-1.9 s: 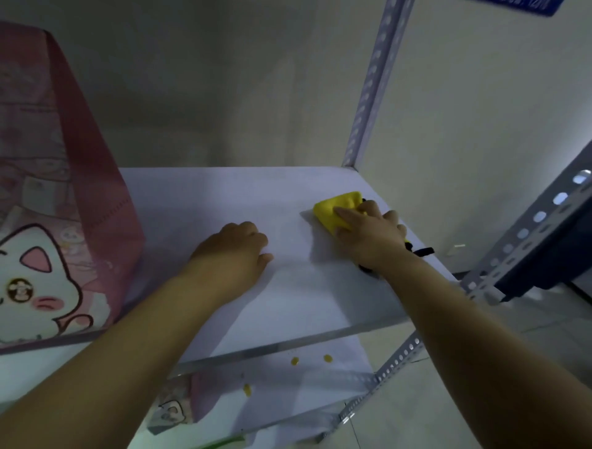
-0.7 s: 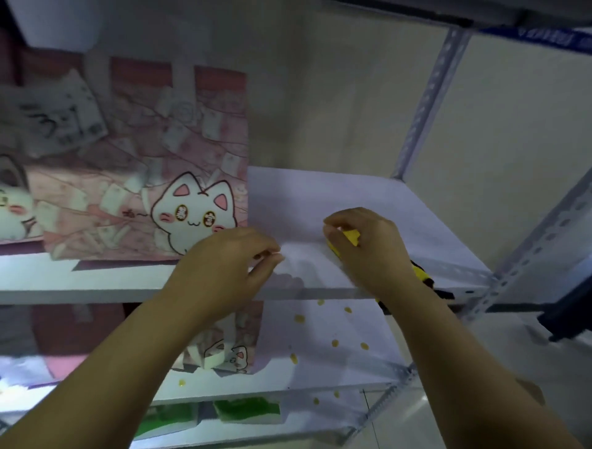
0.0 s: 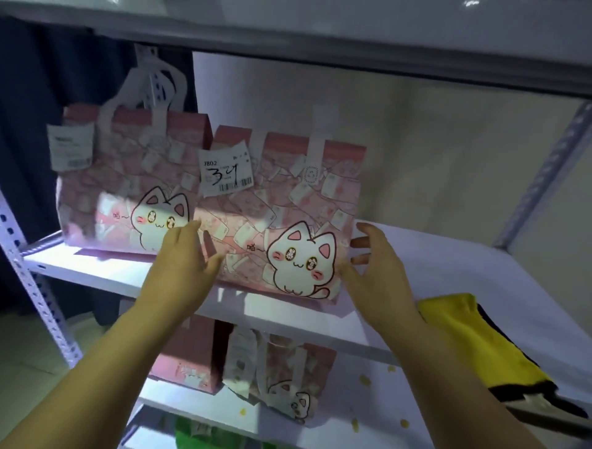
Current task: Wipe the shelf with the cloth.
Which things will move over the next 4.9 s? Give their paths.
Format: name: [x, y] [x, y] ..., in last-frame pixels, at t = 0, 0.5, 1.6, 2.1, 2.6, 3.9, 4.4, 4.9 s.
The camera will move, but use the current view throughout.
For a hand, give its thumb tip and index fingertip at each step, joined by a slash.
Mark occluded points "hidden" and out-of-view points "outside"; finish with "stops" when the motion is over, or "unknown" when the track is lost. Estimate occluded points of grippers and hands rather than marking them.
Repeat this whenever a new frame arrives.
yellow cloth with black trim: [481, 344] [481, 344] [481, 344] [481, 344] [481, 344] [481, 344] [462, 330] [453, 324]
pink cat bag with label 39: [278, 218] [320, 216] [360, 210] stops
pink cat bag with small printed label: [132, 181] [132, 181] [132, 181] [132, 181] [169, 180] [214, 179] stops
left hand: [221, 252]/[198, 217] [255, 242]/[247, 214] [188, 249]/[183, 238] [78, 224]/[48, 191] [95, 219]/[94, 196] [232, 262]/[236, 253] [328, 305]/[326, 295] [339, 342]/[337, 331]
right hand: [338, 255]/[349, 224] [393, 252]/[391, 235] [301, 241]/[301, 237] [198, 235]/[223, 208] [193, 227]/[206, 207] [331, 276]/[327, 275] [460, 325]/[473, 308] [455, 342]/[462, 318]

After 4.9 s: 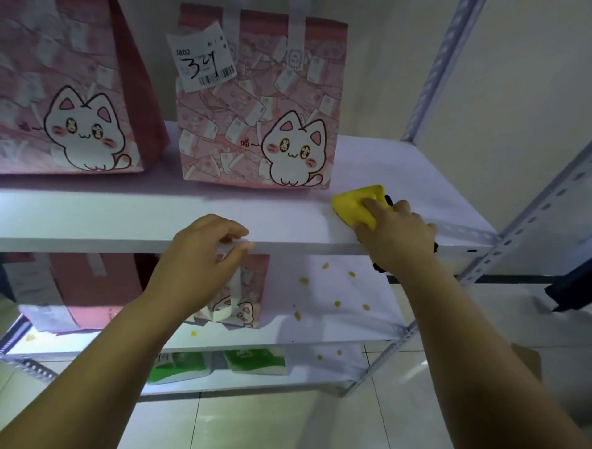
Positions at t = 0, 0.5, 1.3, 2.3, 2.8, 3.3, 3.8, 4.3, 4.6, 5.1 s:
yellow cloth with black trim: [363, 211] [352, 317] [327, 315] [317, 312] [373, 301] [338, 312] [338, 299] [326, 275] [352, 261] [305, 293]
left hand: [250, 242]/[248, 233] [245, 342]/[247, 332] [287, 345]/[286, 331] [282, 341]/[286, 330] [298, 326]/[292, 315] [298, 328]/[293, 320] [296, 335]/[289, 332] [298, 330]/[289, 322] stops
right hand: [360, 223]/[367, 201] [350, 327]/[359, 299] [329, 318]/[330, 300] [317, 319]/[319, 301] [370, 304]/[379, 296] [341, 317]/[337, 301] [339, 306]/[337, 289] [326, 281]/[325, 267] [350, 261]/[356, 252] [308, 297]/[299, 283]

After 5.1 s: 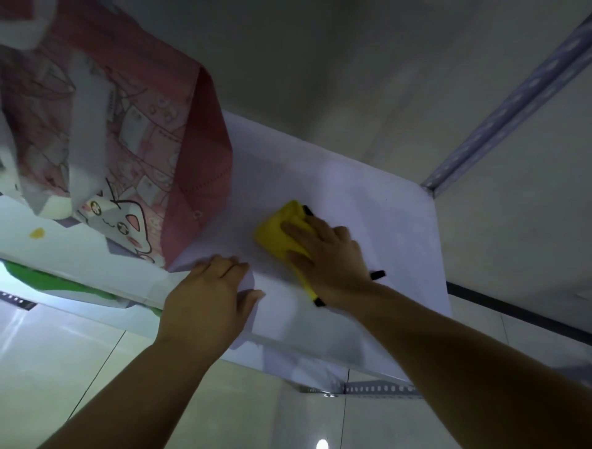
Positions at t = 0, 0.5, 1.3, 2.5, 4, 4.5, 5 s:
yellow cloth with black trim: [287, 237] [267, 253] [356, 299] [318, 302] [353, 288] [278, 318] outside
pink cat bag with long receipt: [111, 139] [111, 139] [111, 139] [131, 150] [223, 133] stops
left hand: [250, 307]/[236, 281] [245, 308]/[236, 280] [219, 360]/[221, 333] outside [175, 337]/[181, 300] [119, 381]/[126, 337] outside
right hand: [291, 249]/[285, 219] [264, 268]/[261, 236] [326, 297]/[326, 272] [128, 229]/[181, 163] [325, 316]/[351, 272] [287, 330]/[299, 287] [78, 281]/[118, 237]

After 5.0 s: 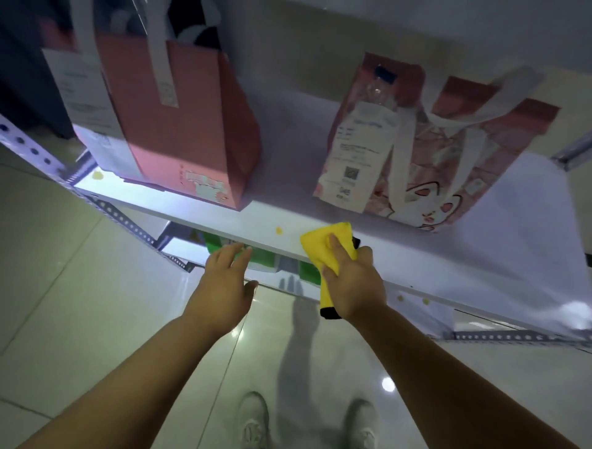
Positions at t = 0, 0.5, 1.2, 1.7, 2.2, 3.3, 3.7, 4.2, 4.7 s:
yellow cloth with black trim: [328, 254] [280, 239] [246, 247] [110, 203] [162, 176] [15, 146] [36, 157] [42, 172] [151, 248]
plain pink bag with receipt: [157, 120] [157, 120] [157, 120] [183, 126] [221, 115] [240, 102] stops
left hand: [255, 278]/[250, 245] [231, 254]/[231, 216] [184, 256]/[182, 229] [102, 182]/[84, 138] [146, 159]/[129, 114] [4, 153]/outside [6, 131]/outside [19, 147]/outside [124, 247]/[122, 225]
right hand: [323, 263]/[334, 231] [294, 258]/[295, 228] [273, 265]/[270, 219] [181, 237]/[177, 198] [219, 212]/[220, 180] [83, 173]/[85, 146] [111, 189]/[107, 171] [117, 207]/[109, 184] [202, 276]/[202, 249]

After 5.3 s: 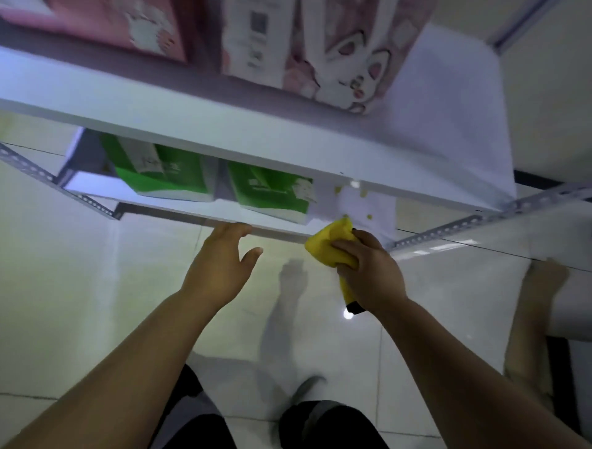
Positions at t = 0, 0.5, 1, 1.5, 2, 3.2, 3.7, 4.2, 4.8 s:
yellow cloth with black trim: [335, 248] [378, 255] [357, 216] [355, 217] [353, 215] [356, 192] [371, 192] [376, 159] [371, 164]
left hand: [260, 244]/[252, 224] [333, 263]/[328, 250] [331, 235]/[330, 222] [324, 231]/[325, 231] [327, 230]/[325, 221] [326, 230]/[326, 224] [335, 213]/[334, 202] [340, 209]/[338, 204] [340, 209]/[339, 200]
right hand: [341, 265]/[332, 238] [380, 264]/[377, 247] [357, 226]/[361, 209] [356, 227]/[356, 214] [354, 225]/[355, 211] [350, 203]/[354, 189] [367, 203]/[373, 188] [369, 167]/[375, 158] [365, 174]/[370, 161]

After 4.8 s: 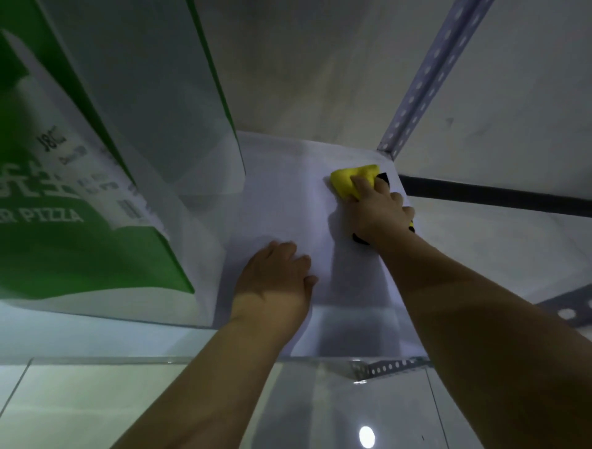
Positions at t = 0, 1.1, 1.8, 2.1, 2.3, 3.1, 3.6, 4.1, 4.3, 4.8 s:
yellow cloth with black trim: [356, 183] [387, 269] stops
green Mister Pizza bag with barcode label: [102, 171] [102, 171] [127, 141] [217, 114] [257, 109] stops
left hand: [314, 270]/[307, 254] [186, 355]/[174, 342] [3, 260]/outside [112, 227]/[36, 157] [165, 227]/[139, 153] outside outside outside outside outside
right hand: [349, 198]/[354, 176] [276, 308]/[275, 277] [255, 230]/[254, 220] [305, 212]/[306, 186] [314, 213]/[335, 171] [146, 365]/[145, 353] outside outside outside [38, 225]/[71, 157]

